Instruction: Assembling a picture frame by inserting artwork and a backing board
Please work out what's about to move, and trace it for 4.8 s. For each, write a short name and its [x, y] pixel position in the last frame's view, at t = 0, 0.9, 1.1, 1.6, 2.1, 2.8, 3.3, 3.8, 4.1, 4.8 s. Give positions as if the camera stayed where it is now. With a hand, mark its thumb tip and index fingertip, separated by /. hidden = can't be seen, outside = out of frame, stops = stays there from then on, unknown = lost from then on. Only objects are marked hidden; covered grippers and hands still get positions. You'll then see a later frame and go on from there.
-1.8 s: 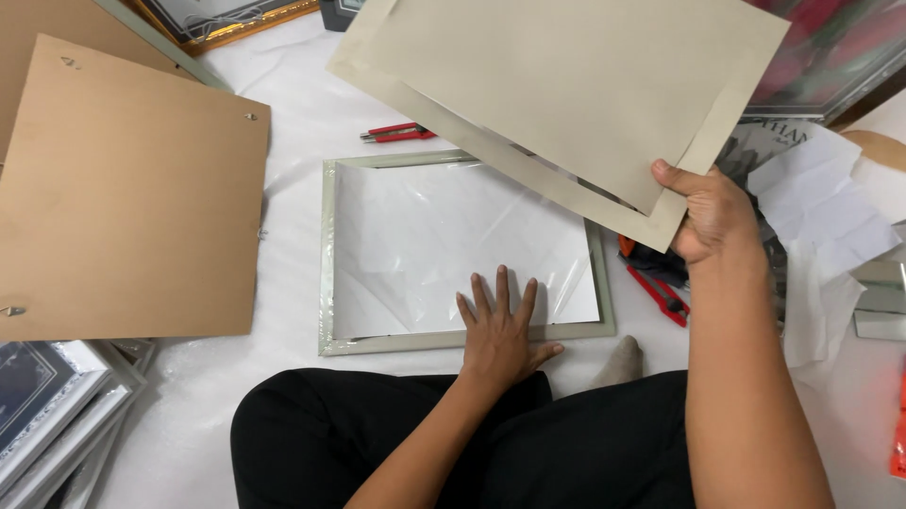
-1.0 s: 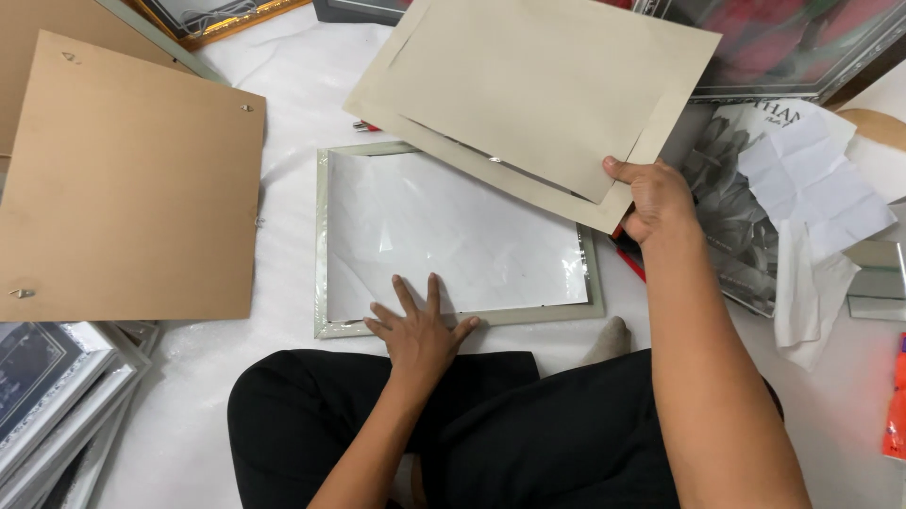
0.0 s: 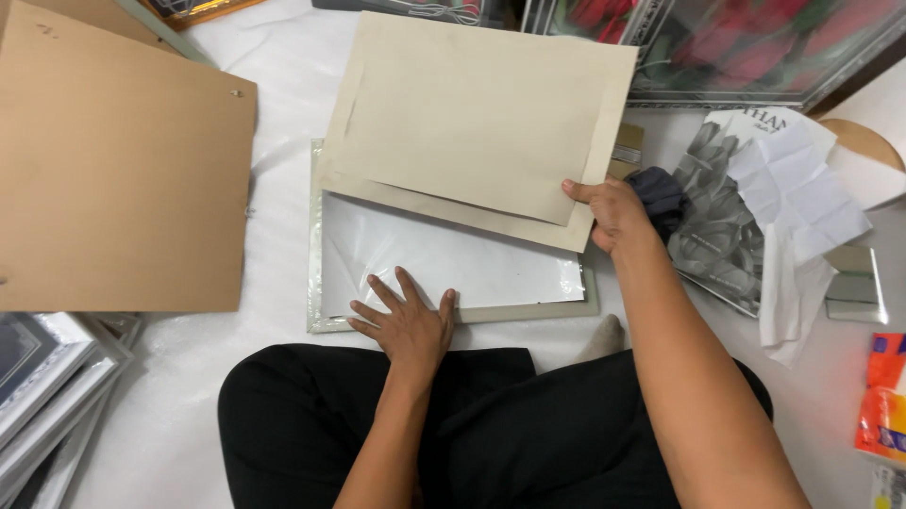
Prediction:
beige matted artwork sheet: [477, 124] [500, 103] [498, 111] [525, 106] [506, 167] [478, 222] [455, 227] [450, 229] stops
left hand: [452, 290]/[400, 273] [476, 294]/[439, 253] [444, 288]/[388, 271] [443, 286]/[383, 273] [391, 294]/[381, 317] [335, 219]/[322, 191] [353, 219]/[336, 193] [351, 218]/[334, 191] [354, 218]/[337, 191] [363, 218]/[342, 192]
right hand: [562, 188]/[575, 174] [582, 177]/[583, 165] [586, 183]/[588, 172] [609, 177]/[608, 162] [617, 199]/[613, 191] [587, 237]/[588, 237] [556, 239]/[574, 241] [554, 233]/[578, 205] [538, 215]/[561, 186] [514, 219]/[535, 169]

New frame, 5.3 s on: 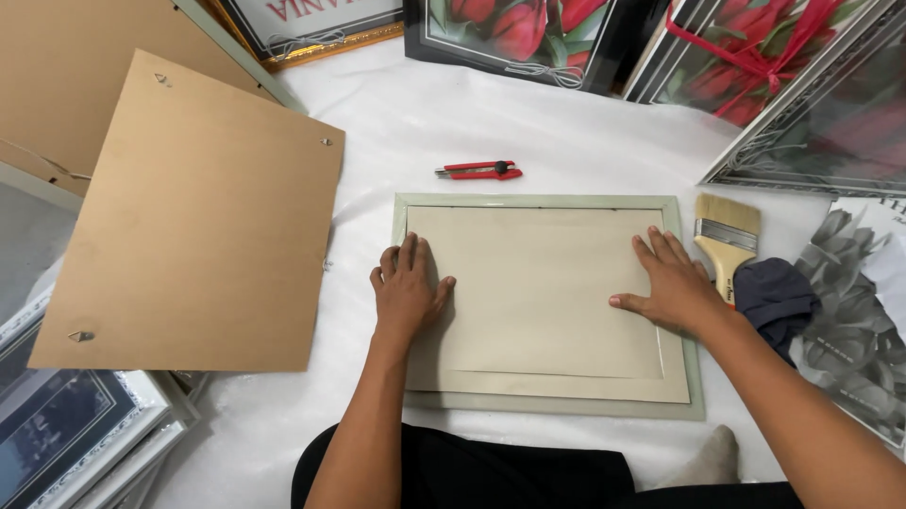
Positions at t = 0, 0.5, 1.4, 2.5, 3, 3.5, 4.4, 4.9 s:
left hand: [451, 278]/[422, 243] [439, 369]/[433, 290] [473, 386]/[455, 317] [528, 417]/[526, 353] [545, 427]/[507, 352] [523, 383]/[455, 327] [511, 371]/[442, 321] [507, 362]/[443, 308]
right hand: [612, 296]/[638, 242] [662, 394]/[643, 314] [640, 381]/[633, 315] [664, 371]/[645, 310] [653, 378]/[663, 319] [638, 390]/[662, 338] [651, 367]/[662, 317] [655, 376]/[657, 320]

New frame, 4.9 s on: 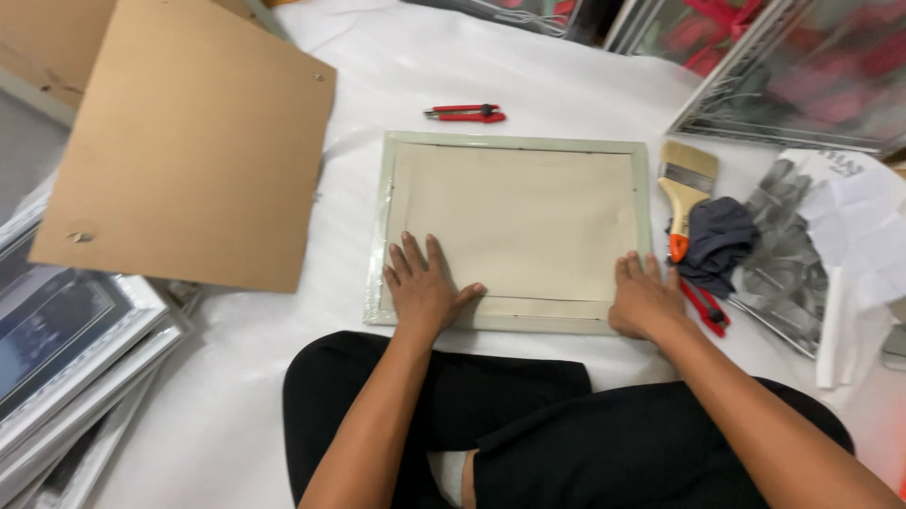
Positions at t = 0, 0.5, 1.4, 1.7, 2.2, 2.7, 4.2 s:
left hand: [487, 285]/[430, 238] [490, 278]/[441, 235] [488, 253]/[439, 218] [487, 255]/[439, 217] [488, 256]/[438, 217] [487, 256]/[438, 218] [383, 252]/[381, 257]
right hand: [620, 311]/[625, 264] [624, 283]/[623, 232] [645, 263]/[656, 230] [641, 273]/[655, 226] [641, 283]/[656, 223] [645, 288]/[659, 219] [486, 319]/[485, 292]

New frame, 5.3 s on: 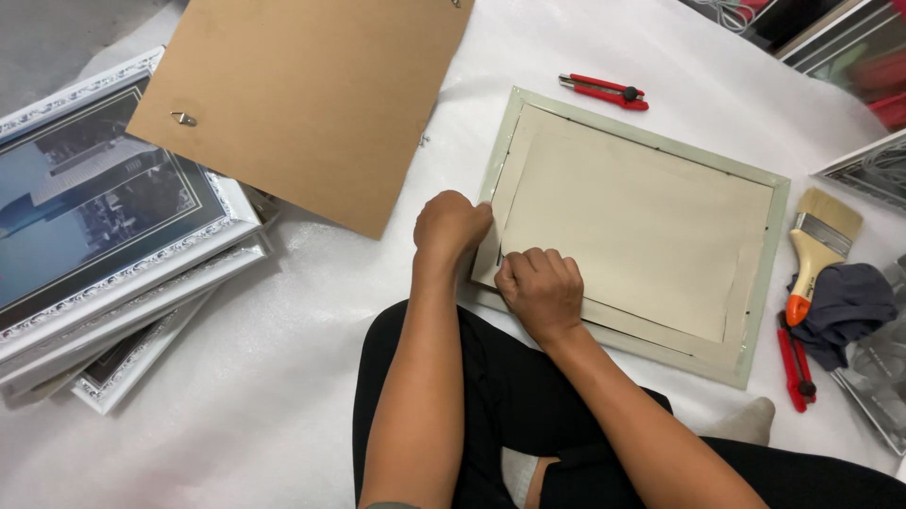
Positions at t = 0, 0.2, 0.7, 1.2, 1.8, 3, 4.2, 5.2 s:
left hand: [483, 210]/[463, 216] [493, 217]/[470, 224] [481, 209]/[473, 212] [493, 243]/[469, 232] [486, 239]/[463, 211] [485, 256]/[467, 218] [489, 256]/[464, 226] [499, 279]/[466, 222]
right hand: [509, 259]/[513, 261] [499, 262]/[514, 252] [503, 264]/[514, 254] [535, 246]/[531, 254] [521, 253]/[520, 254] [510, 259]/[514, 256] [500, 292]/[500, 266] [527, 295]/[524, 273]

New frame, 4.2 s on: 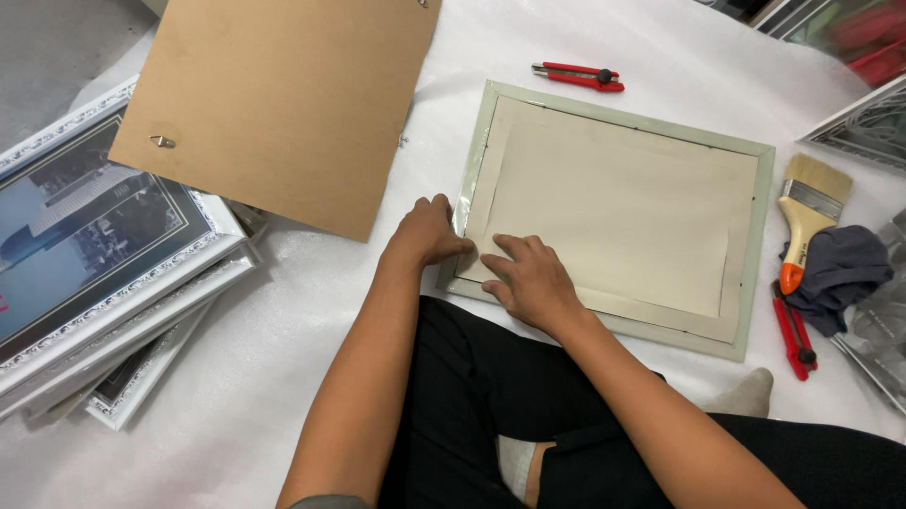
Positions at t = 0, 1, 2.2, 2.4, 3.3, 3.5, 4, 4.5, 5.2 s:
left hand: [473, 252]/[447, 225] [484, 274]/[448, 220] [523, 213]/[486, 187] [532, 189]/[503, 140] [749, 316]/[738, 242] [754, 321]/[742, 244] [728, 317]/[736, 277] [729, 337]/[730, 301] [716, 339]/[723, 300]
right hand: [488, 287]/[486, 260] [513, 287]/[509, 266] [721, 325]/[730, 288] [717, 321]/[730, 312] [802, 312]/[769, 306] [791, 298]/[765, 281] [788, 291]/[768, 270] [786, 284]/[770, 263] [778, 283]/[766, 259]

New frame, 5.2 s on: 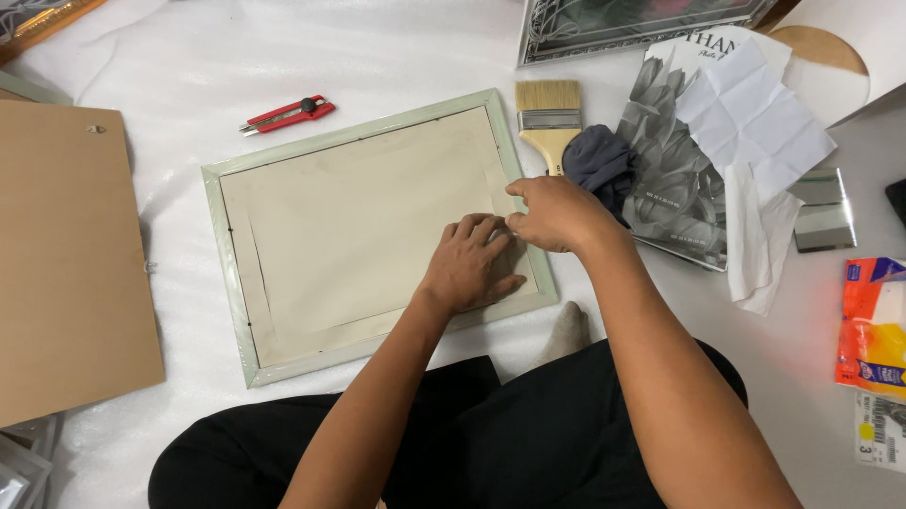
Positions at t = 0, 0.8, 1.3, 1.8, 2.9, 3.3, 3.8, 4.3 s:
left hand: [518, 283]/[508, 243] [498, 302]/[488, 212] [406, 326]/[373, 225] [321, 351]/[267, 253] [304, 254]/[251, 239] [293, 250]/[254, 237] stops
right hand: [516, 217]/[512, 192] [517, 240]/[506, 240] [504, 266]/[500, 270] [498, 267]/[496, 271] [513, 246]/[523, 212] [497, 194]/[509, 161] [492, 152]/[497, 114] [447, 158]/[446, 125]

